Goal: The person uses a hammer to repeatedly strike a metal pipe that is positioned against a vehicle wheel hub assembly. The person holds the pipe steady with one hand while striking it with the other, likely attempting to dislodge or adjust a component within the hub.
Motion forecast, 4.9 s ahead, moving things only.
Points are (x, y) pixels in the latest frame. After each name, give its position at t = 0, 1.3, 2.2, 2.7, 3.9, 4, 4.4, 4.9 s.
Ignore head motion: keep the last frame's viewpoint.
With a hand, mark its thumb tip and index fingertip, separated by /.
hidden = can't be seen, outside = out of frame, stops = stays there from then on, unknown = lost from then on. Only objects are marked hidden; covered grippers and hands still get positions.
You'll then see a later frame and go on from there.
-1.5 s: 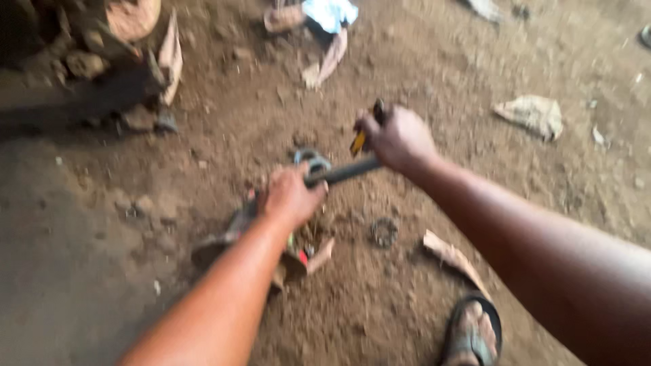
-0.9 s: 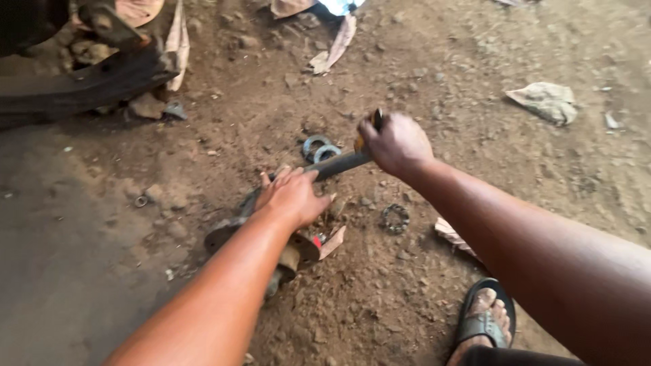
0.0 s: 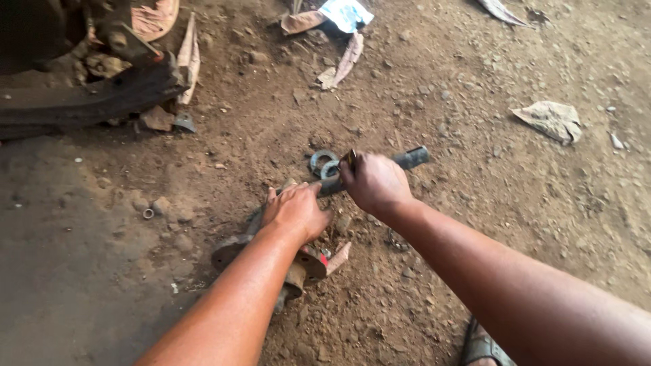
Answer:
yellow and black utility knife: (349, 161) (317, 185) hidden hidden hidden hidden (378, 170) (390, 153)
left hand: (332, 213)/(316, 184) (297, 211)/(286, 196) (295, 204)/(285, 188) (292, 210)/(284, 198) (291, 207)/(281, 194) (288, 206)/(281, 193) (305, 213)/(293, 189) (315, 208)/(302, 184)
right hand: (349, 162)/(360, 175) (316, 175)/(324, 184) (309, 217)/(306, 202) (312, 209)/(307, 196) (327, 228)/(324, 227) (339, 226)/(334, 222) (384, 171)/(386, 170) (386, 153)/(394, 150)

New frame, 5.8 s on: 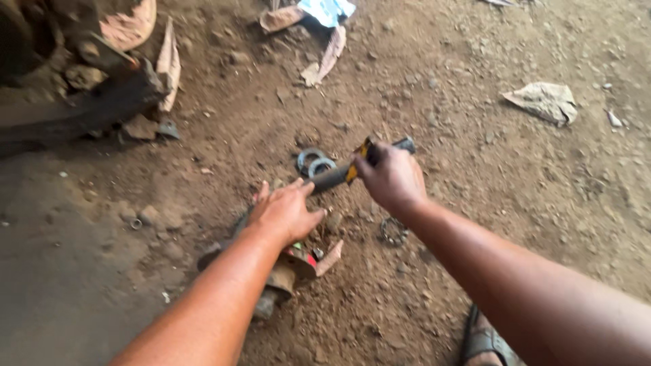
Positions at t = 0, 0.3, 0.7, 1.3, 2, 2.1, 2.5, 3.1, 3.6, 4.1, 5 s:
yellow and black utility knife: (360, 161) (363, 147) (339, 172) (326, 169) (315, 154) (321, 146) (334, 160) (344, 146) (365, 161) (342, 173) (350, 148)
wheel hub assembly with metal shaft: (293, 208) (295, 204) (296, 210) (288, 212) (283, 195) (292, 188) (308, 201) (309, 208) (299, 207) (292, 204) (302, 201)
left hand: (322, 214)/(308, 182) (317, 226)/(312, 192) (329, 199)/(316, 163) (327, 188)/(311, 173) (319, 169)/(302, 158) (322, 163)/(306, 152) (337, 178)/(320, 166) (351, 170)/(333, 163) (333, 207)/(317, 179) (328, 211)/(311, 177) (325, 200)/(309, 171)
right hand: (358, 155)/(371, 159) (358, 141)/(364, 145) (332, 167)/(340, 171) (428, 63)/(426, 76) (403, 110)/(401, 117) (399, 118)/(399, 124) (394, 121)/(397, 124) (367, 100)/(364, 118) (364, 143)/(369, 138) (340, 162)/(348, 155) (345, 141)/(355, 142)

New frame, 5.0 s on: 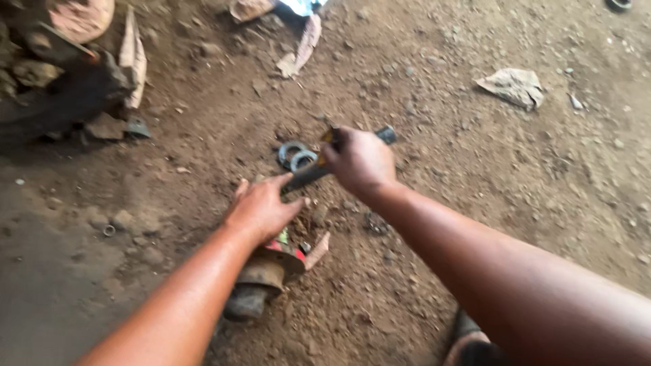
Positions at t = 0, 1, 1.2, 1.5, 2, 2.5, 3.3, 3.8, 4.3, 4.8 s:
yellow and black utility knife: (328, 148) (307, 166) (330, 141) (327, 146) (320, 155) (304, 164) (299, 174) (307, 165) (334, 178) (321, 186)
wheel hub assembly with metal shaft: (282, 204) (268, 207) (266, 204) (268, 210) (271, 211) (269, 214) stops
left hand: (305, 201)/(288, 173) (292, 221)/(279, 191) (286, 217)/(276, 188) (286, 219)/(276, 190) (288, 216)/(271, 185) (289, 217)/(270, 183) (285, 214)/(269, 184) (279, 215)/(265, 189) stops
right hand: (322, 142)/(332, 142) (311, 160)/(317, 162) (326, 144)/(338, 151) (322, 144)/(335, 153) (319, 147)/(331, 156) (304, 157)/(316, 163) (296, 169)/(310, 175) (309, 167)/(314, 178) (331, 176)/(337, 175) (332, 192)/(327, 180)

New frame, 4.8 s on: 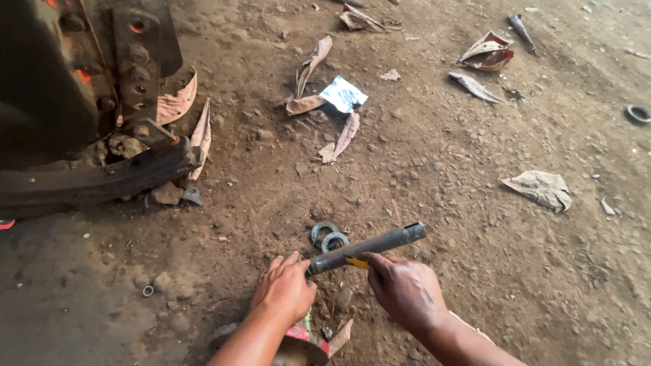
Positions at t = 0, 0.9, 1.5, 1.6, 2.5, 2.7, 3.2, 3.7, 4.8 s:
yellow and black utility knife: (359, 262) (369, 256) (375, 252) (398, 233) (409, 225) (421, 224) (399, 236) (401, 237) (397, 228)
right hand: (369, 270)/(365, 257) (361, 281)/(363, 280) (386, 252)/(395, 245) (401, 231)/(405, 233) (419, 228)/(416, 223) (429, 226)/(427, 224) (405, 233)/(411, 231) (412, 233)/(412, 240) (399, 220)/(409, 227)

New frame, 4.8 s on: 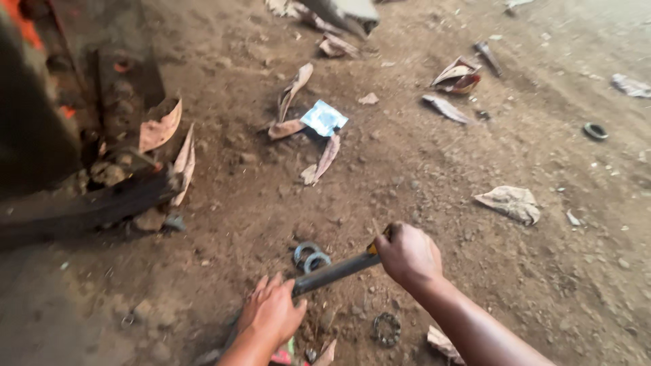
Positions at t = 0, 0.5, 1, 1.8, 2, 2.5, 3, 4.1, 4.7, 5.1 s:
yellow and black utility knife: (377, 245) (382, 253) (378, 262) (376, 255) (395, 248) (361, 271) (375, 258) (360, 255) (362, 260) (361, 246)
wheel hub assembly with metal shaft: (286, 307) (284, 308) (282, 309) (282, 309) (283, 310) (285, 316) (284, 310) (282, 325) (289, 324) (297, 298)
left hand: (303, 303)/(289, 279) (301, 301)/(286, 279) (301, 302)/(286, 278) (299, 305)/(284, 283) (299, 305)/(285, 282) (304, 311)/(288, 285) (300, 307)/(284, 284) (316, 334)/(308, 296) (324, 329)/(315, 294) (326, 292)/(319, 272)
right hand: (379, 237)/(389, 244) (395, 251)/(395, 256) (387, 260)/(392, 265) (380, 258)/(388, 253) (400, 242)/(405, 248) (371, 263)/(375, 270) (382, 272)/(382, 253) (368, 278)/(363, 247) (367, 279)/(360, 247) (371, 251)/(357, 246)

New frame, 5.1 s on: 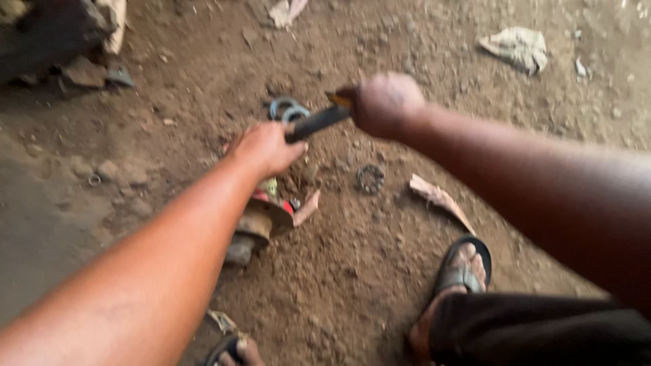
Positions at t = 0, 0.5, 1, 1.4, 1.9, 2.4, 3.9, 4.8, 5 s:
yellow and black utility knife: (342, 98) (351, 91) (370, 82) (391, 76) (382, 73) (344, 114) (357, 99) (315, 129) (321, 141)
wheel hub assembly with metal shaft: (273, 158) (277, 165) (266, 160) (259, 156) (261, 159) (255, 178) (254, 178) (259, 176) (262, 178)
left hand: (304, 150)/(296, 132) (318, 152)/(303, 125) (320, 145)/(301, 118) (317, 140)/(298, 120) (305, 150)/(290, 126) (291, 185)/(269, 145) (290, 187)/(261, 149) (280, 177)/(259, 148) (273, 183)/(258, 152)
right hand: (353, 102)/(338, 99) (355, 91)/(365, 88) (378, 81)/(384, 88) (396, 74)/(399, 79) (384, 56)/(386, 73) (344, 102)/(355, 108) (363, 87)/(366, 109) (323, 114)/(330, 126) (323, 120)/(327, 140)

